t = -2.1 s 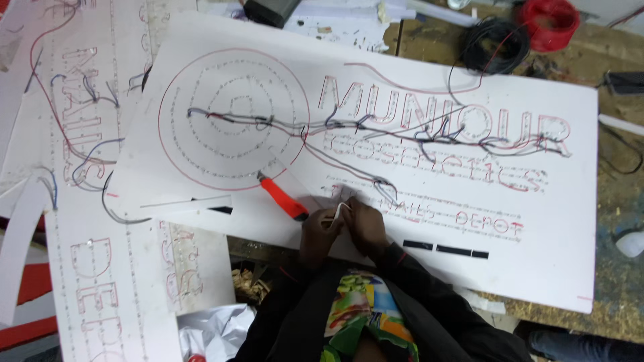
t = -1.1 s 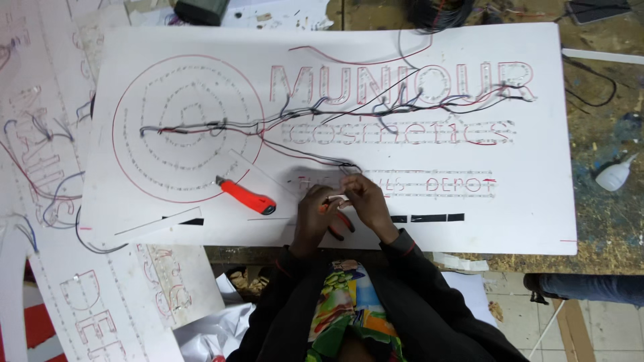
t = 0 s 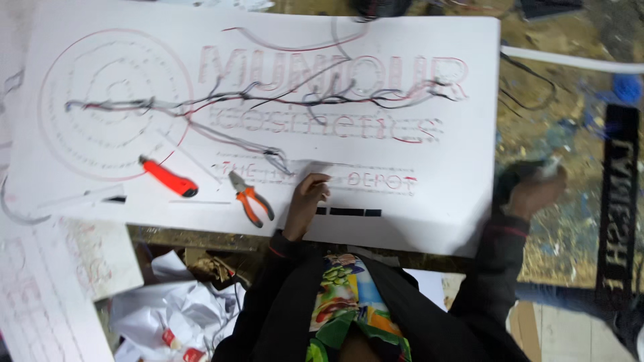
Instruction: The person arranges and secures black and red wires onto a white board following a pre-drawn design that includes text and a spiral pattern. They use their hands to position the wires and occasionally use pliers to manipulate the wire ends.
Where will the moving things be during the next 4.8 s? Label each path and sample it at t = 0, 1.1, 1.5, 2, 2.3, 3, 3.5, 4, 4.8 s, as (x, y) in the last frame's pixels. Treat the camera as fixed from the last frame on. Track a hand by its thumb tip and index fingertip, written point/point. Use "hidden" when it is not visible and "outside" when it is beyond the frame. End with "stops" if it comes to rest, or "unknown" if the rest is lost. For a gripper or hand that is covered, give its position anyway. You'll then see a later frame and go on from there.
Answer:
small white glue bottle: (547, 169) (293, 143) (292, 138) (289, 138) (293, 164) (292, 172) (316, 145) (318, 128) (318, 128)
left hand: (325, 190)/(331, 183) (273, 159)/(273, 144) (269, 145)/(270, 145) (269, 145)/(268, 148) (272, 145)/(268, 149) (275, 147)/(275, 146) (276, 149)/(277, 145) (278, 146)/(273, 141) (270, 142)/(268, 140)
right hand: (549, 162)/(573, 154) (276, 158)/(294, 144) (278, 149)/(292, 138) (274, 148)/(287, 141) (281, 164)/(291, 161) (285, 169)/(289, 168) (308, 150)/(318, 143) (281, 151)/(290, 142) (279, 158)/(287, 155)

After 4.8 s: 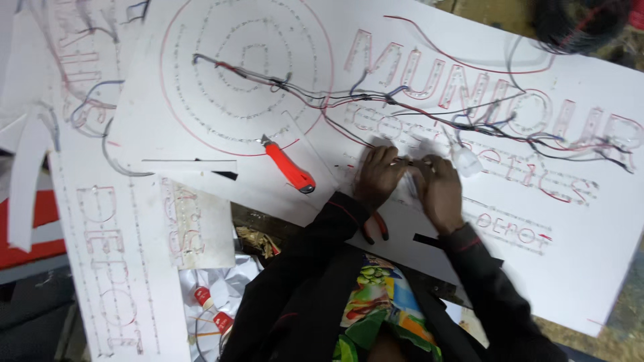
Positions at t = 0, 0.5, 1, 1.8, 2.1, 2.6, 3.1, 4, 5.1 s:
small white glue bottle: (466, 161) (466, 161) (466, 161) (466, 161) (466, 161) (466, 161) (466, 161) hidden (444, 182)
left hand: (417, 168)/(411, 163) (416, 171)/(420, 166) (407, 163)/(411, 166) (406, 163)/(409, 155) (405, 164)/(416, 151) (407, 166)/(420, 150) (411, 172)/(418, 160) (415, 172)/(413, 165) (406, 173)/(413, 160)
right hand: (405, 180)/(412, 177) (304, 216)/(316, 210) (430, 162)/(422, 161) (430, 163)/(427, 173) (415, 169)/(415, 167) (405, 160)/(409, 153) (407, 153)/(413, 153) (438, 171)/(438, 151) (429, 180)/(444, 182)

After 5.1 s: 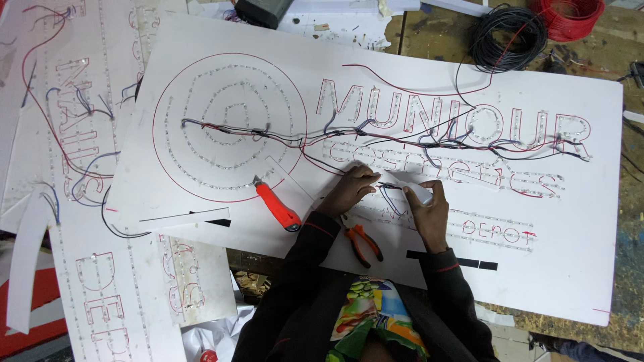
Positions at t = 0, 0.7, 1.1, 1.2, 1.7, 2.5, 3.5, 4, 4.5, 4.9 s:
small white glue bottle: (421, 194) (415, 192) (415, 191) (414, 190) (412, 196) (410, 201) (415, 170) (452, 180) (444, 180) (444, 180)
short white plastic strip: (376, 176) (376, 173) (368, 164) (367, 161) (363, 155) (365, 155) (366, 170) (356, 176) (361, 178) (380, 169)
left hand: (385, 191)/(389, 179) (382, 181)/(386, 173) (377, 176)/(383, 162) (374, 174)/(380, 159) (372, 167)/(380, 155) (369, 168)/(376, 149) (373, 176)/(370, 181) (374, 179)/(374, 180) (377, 182)/(378, 181) (375, 176)/(378, 167)
right hand: (408, 194)/(422, 194) (405, 187)/(416, 193) (405, 187)/(414, 193) (404, 186)/(413, 191) (403, 189)/(412, 195) (403, 193)/(410, 198) (394, 184)/(395, 179) (444, 186)/(459, 169) (414, 197)/(417, 191) (385, 171)/(390, 169)

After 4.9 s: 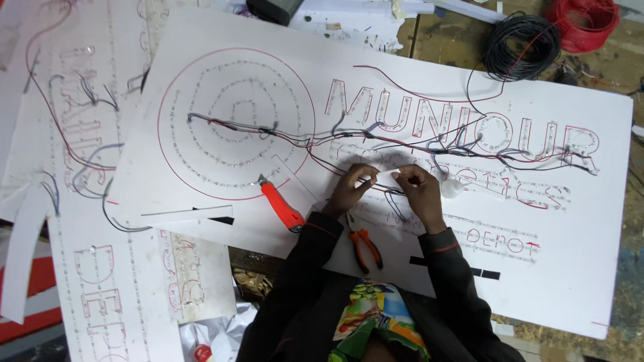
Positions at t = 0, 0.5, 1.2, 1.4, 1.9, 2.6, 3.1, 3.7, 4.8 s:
short white plastic strip: (387, 173) (385, 181) (384, 181) (384, 181) (379, 185) (375, 184) (376, 184) (376, 186) (381, 182)
left hand: (383, 180)/(386, 171) (382, 188)/(394, 166) (381, 188)/(393, 170) (381, 188)/(393, 170) (381, 188)/(394, 170) (379, 185)/(392, 166) (378, 183)/(388, 164) (379, 179)/(380, 162) (384, 195)/(392, 185)
right hand: (392, 175)/(398, 174) (390, 189)/(393, 185) (387, 189)/(393, 186) (386, 188)/(392, 184) (387, 195)/(387, 194) stops

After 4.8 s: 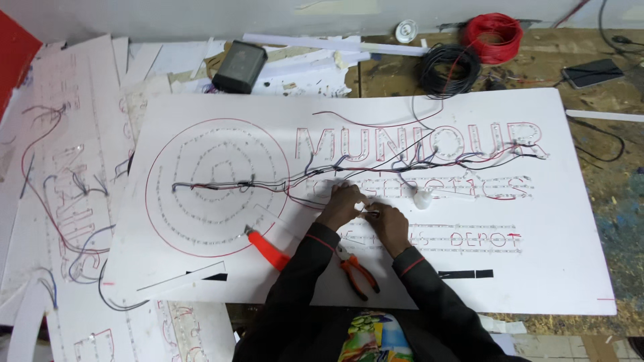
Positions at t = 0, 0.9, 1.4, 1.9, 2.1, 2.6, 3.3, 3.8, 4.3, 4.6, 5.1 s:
left hand: (366, 218)/(370, 207) (376, 195)/(372, 196) (375, 199)/(374, 200) (361, 213)/(356, 205) (366, 210)/(361, 205) (379, 202)/(376, 206) (365, 220)/(363, 202) (369, 212)/(371, 205) (367, 214)/(371, 207) (368, 209)/(370, 204) (369, 216)/(370, 205)
right hand: (365, 218)/(368, 214) (365, 219)/(368, 220) (368, 223)/(371, 221) (366, 217)/(367, 216) (366, 217)/(366, 218) (368, 218)/(377, 220) (370, 216)/(366, 214) (369, 215)/(371, 215) (375, 230)/(368, 224) (374, 225)/(370, 221) (373, 231)/(370, 230)

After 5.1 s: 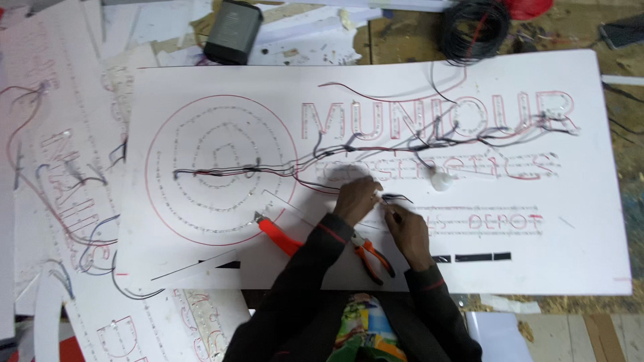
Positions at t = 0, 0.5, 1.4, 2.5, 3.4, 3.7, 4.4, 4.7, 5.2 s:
black and red wire bundle: (342, 160) (341, 163) (341, 163) (357, 155) (369, 156) (365, 160) (361, 159) stops
left hand: (384, 202)/(384, 190) (322, 232)/(323, 223) (357, 249)/(359, 244) (541, 151)/(543, 132) (544, 141)/(568, 139) (542, 146)/(562, 147) (534, 152)/(562, 149) stops
right hand: (388, 217)/(384, 216) (357, 271)/(374, 256) (405, 245)/(407, 238) (544, 136)/(545, 119) (555, 155)/(540, 138) (546, 171)/(547, 144) (561, 147)/(564, 134) (554, 143)/(560, 143) (548, 136)/(562, 137)

